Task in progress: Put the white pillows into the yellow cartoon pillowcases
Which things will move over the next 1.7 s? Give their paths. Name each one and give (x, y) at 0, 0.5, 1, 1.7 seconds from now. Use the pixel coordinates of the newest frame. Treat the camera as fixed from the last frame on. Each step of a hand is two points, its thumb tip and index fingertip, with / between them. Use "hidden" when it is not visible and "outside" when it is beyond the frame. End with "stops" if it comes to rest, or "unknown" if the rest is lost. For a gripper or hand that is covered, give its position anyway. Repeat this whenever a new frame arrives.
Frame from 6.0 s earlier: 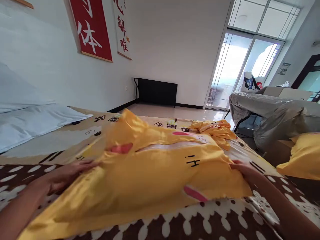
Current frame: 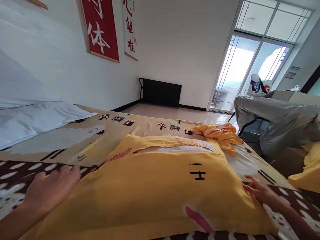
pillow in yellow cartoon pillowcase: (167, 185) (172, 183) stops
right hand: (240, 181)/(239, 177) (187, 149)/(185, 144) (208, 154)/(205, 149) (214, 154)/(213, 152)

